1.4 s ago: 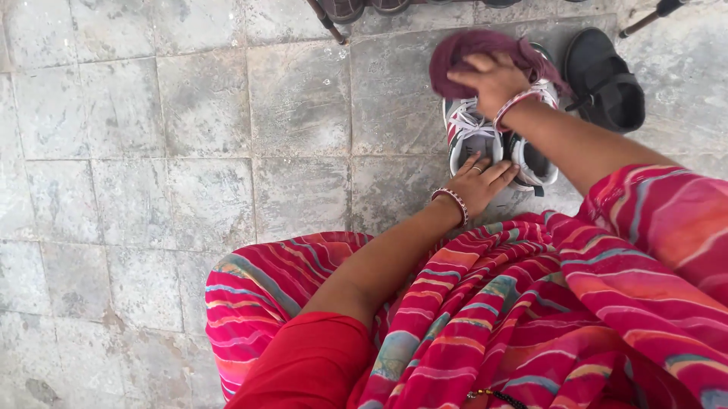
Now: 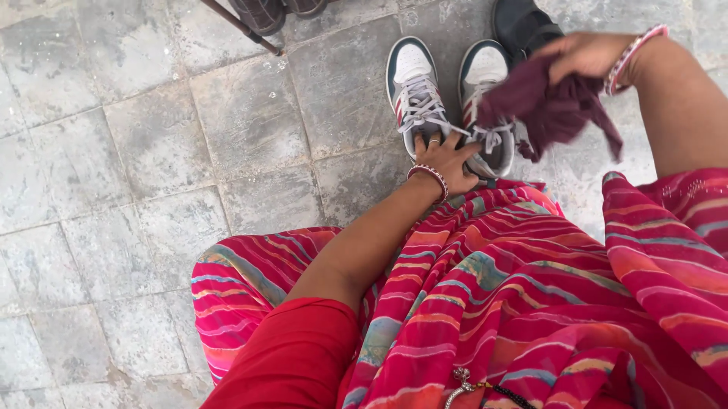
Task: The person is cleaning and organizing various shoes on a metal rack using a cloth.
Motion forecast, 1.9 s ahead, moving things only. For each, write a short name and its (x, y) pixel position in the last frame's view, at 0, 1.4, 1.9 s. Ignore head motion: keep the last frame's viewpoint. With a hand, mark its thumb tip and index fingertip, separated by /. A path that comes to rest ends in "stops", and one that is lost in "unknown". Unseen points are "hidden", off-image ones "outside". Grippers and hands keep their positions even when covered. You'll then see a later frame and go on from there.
maroon cloth: (546, 102) (508, 73) (513, 62)
white and navy sneaker with red stripes: (487, 108) (462, 120) (473, 82)
left hand: (472, 182)/(484, 147) (424, 128)/(431, 129) (448, 51)/(456, 60)
right hand: (551, 96)/(522, 92) (507, 85)/(505, 60) (506, 70)/(487, 47)

